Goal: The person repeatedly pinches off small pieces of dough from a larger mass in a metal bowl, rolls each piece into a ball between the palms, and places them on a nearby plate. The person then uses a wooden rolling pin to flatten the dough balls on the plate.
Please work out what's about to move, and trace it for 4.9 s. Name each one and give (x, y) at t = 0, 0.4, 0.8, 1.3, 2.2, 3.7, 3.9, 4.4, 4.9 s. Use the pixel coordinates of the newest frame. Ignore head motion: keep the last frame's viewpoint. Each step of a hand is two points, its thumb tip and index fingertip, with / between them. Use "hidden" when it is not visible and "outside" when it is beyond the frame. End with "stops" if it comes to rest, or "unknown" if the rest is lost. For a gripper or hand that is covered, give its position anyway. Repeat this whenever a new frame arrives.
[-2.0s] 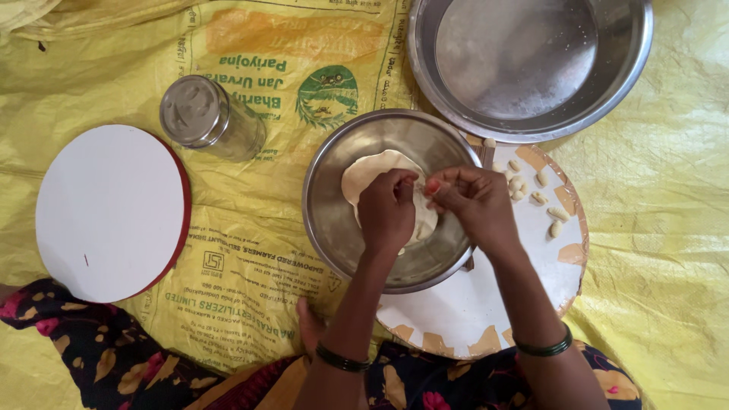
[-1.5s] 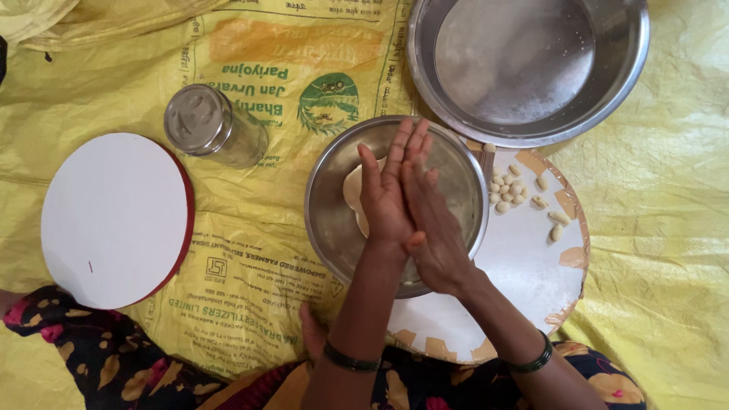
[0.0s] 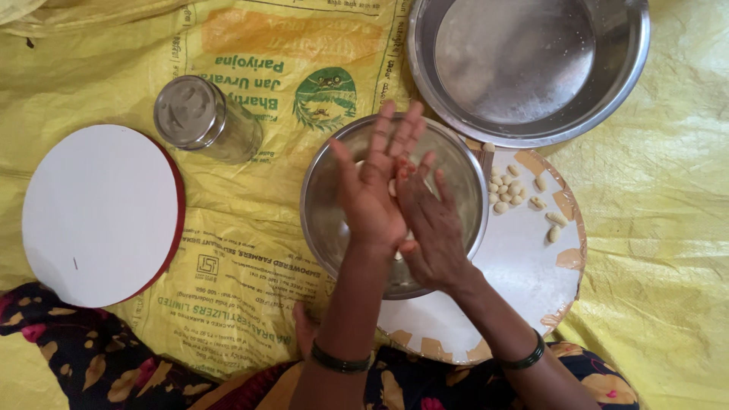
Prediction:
small dough ball: (394, 188) hidden hidden hidden hidden (539, 187) (528, 186) stops
left hand: (327, 147)/(391, 101) (340, 147)/(409, 111) (325, 155)/(393, 115) (328, 157)/(400, 119) (324, 159)/(393, 116) (438, 234)/(423, 168) (436, 246)/(411, 160) (430, 231)/(398, 152) (429, 231)/(397, 158)
right hand: (409, 245)/(403, 181) (420, 241)/(400, 193) (415, 253)/(390, 201) (415, 239)/(395, 189) (430, 230)/(392, 196) (543, 187)/(539, 176) (553, 186)/(537, 173) (411, 203)/(410, 191) (415, 201)/(413, 190)

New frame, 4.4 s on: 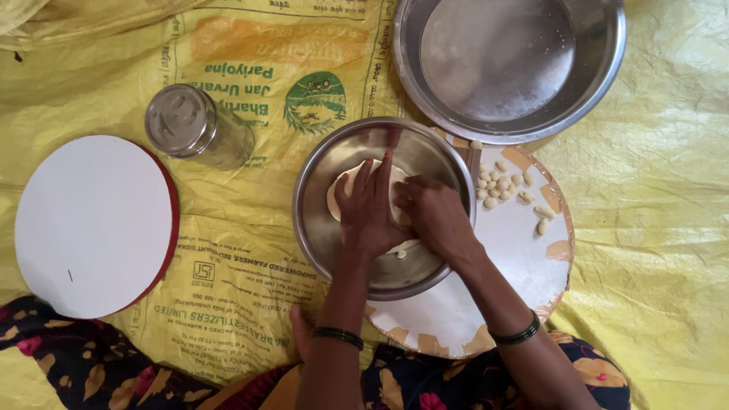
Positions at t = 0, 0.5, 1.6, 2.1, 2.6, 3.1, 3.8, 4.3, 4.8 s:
small dough ball: hidden hidden hidden (409, 190) (439, 183) (445, 182) (434, 182) stops
left hand: (421, 229)/(386, 152) (420, 229)/(385, 159) (413, 208)/(405, 176) (416, 207)/(400, 178) (417, 203)/(400, 172) (416, 203)/(399, 171) (415, 202)/(397, 171) (415, 203)/(395, 166) (415, 201)/(396, 158)
right hand: (401, 203)/(399, 190) (404, 200)/(402, 190) (416, 201)/(409, 189) (414, 195)/(405, 181) (436, 183)/(430, 170) (439, 179)/(431, 169) (443, 186)/(431, 173) (443, 184)/(431, 168) (423, 193)/(415, 178)

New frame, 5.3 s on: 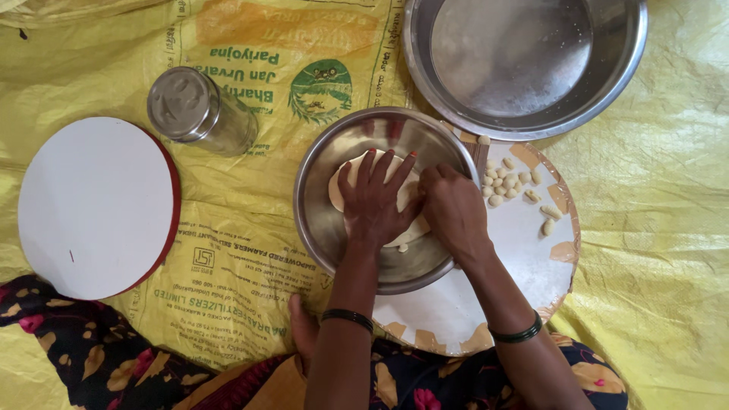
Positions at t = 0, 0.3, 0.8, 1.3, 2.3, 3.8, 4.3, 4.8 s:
small dough ball: (441, 170) (439, 169) (445, 182) (445, 179) (380, 194) hidden hidden hidden
left hand: (420, 198)/(411, 153) (425, 196)/(411, 155) (424, 198)/(410, 155) (425, 197)/(410, 155) (311, 146)/(375, 101) (340, 138)/(416, 105) (333, 144)/(408, 104) (340, 142)/(417, 109)
right hand: (428, 190)/(425, 185) (445, 164)/(433, 162) (442, 174)/(436, 168) (444, 177)/(438, 164) (387, 234)/(387, 182) (402, 245)/(399, 180) (418, 232)/(397, 190) (405, 251)/(400, 189)

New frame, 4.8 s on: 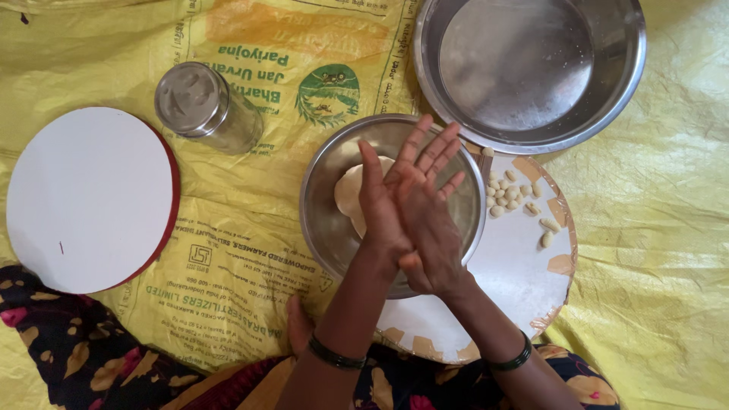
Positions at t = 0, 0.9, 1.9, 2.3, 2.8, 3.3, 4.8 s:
left hand: (354, 143)/(428, 115) (335, 146)/(409, 113) (333, 145)/(409, 110) (357, 144)/(396, 121) (438, 233)/(421, 171) (442, 232)/(422, 172) (429, 227)/(417, 174)
right hand: (415, 253)/(410, 192) (419, 245)/(405, 187) (421, 243)/(400, 193) (446, 201)/(437, 189) (536, 193)/(537, 186) (547, 195)/(537, 191) (425, 194)/(426, 185)

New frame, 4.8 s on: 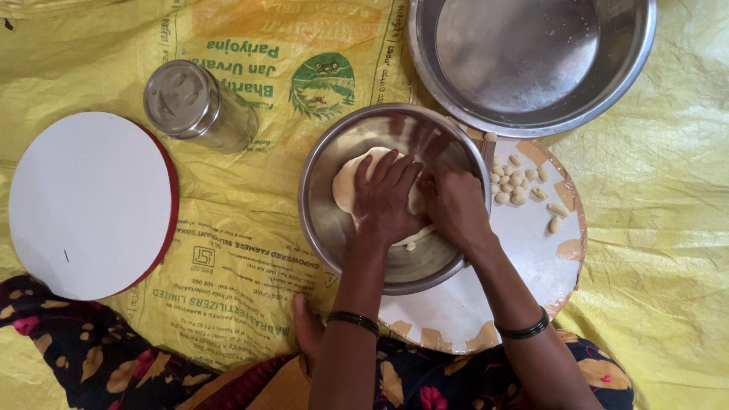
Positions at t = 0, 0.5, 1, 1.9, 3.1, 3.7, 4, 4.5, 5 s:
small dough ball: hidden hidden (430, 184) (447, 171) (440, 178) (438, 182) (442, 179) (444, 179) (444, 171)
left hand: (430, 217)/(415, 164) (427, 214)/(421, 167) (428, 200)/(423, 169) (439, 197)/(418, 162) (434, 200)/(414, 167) (433, 199)/(420, 159) (435, 199)/(418, 161) (434, 198)/(416, 162) (423, 179)/(406, 142)
right hand: (422, 184)/(423, 175) (432, 200)/(426, 177) (430, 189)/(423, 174) (437, 182)/(435, 161) (439, 182)/(428, 165) (440, 184)/(433, 167) (445, 180)/(437, 165) (447, 178)/(439, 165) (442, 180)/(442, 157)

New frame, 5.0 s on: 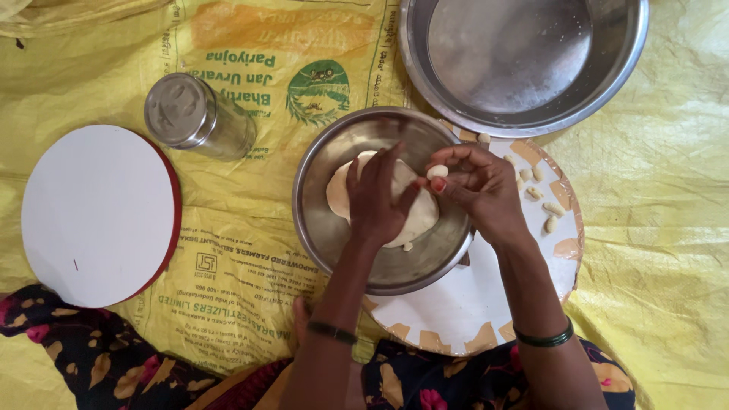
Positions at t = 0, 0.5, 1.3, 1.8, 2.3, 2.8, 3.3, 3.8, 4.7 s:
small dough ball: (437, 173) (438, 177) (440, 192) (445, 175) (447, 175) (455, 169) (445, 166) (445, 171) (449, 179)
left hand: (419, 182)/(402, 146) (427, 177)/(434, 184) (421, 188)/(428, 191) (417, 186)/(421, 188) (408, 200)/(401, 186) (416, 193)/(410, 166) (412, 190)/(407, 163) stops
right hand: (436, 182)/(436, 160) (433, 189)/(431, 168) (439, 197)/(433, 181) (439, 177)/(437, 173) (445, 176)/(436, 168) (441, 177)/(438, 164) (468, 160)/(438, 158) (454, 169)/(439, 166) (449, 166)/(433, 177)

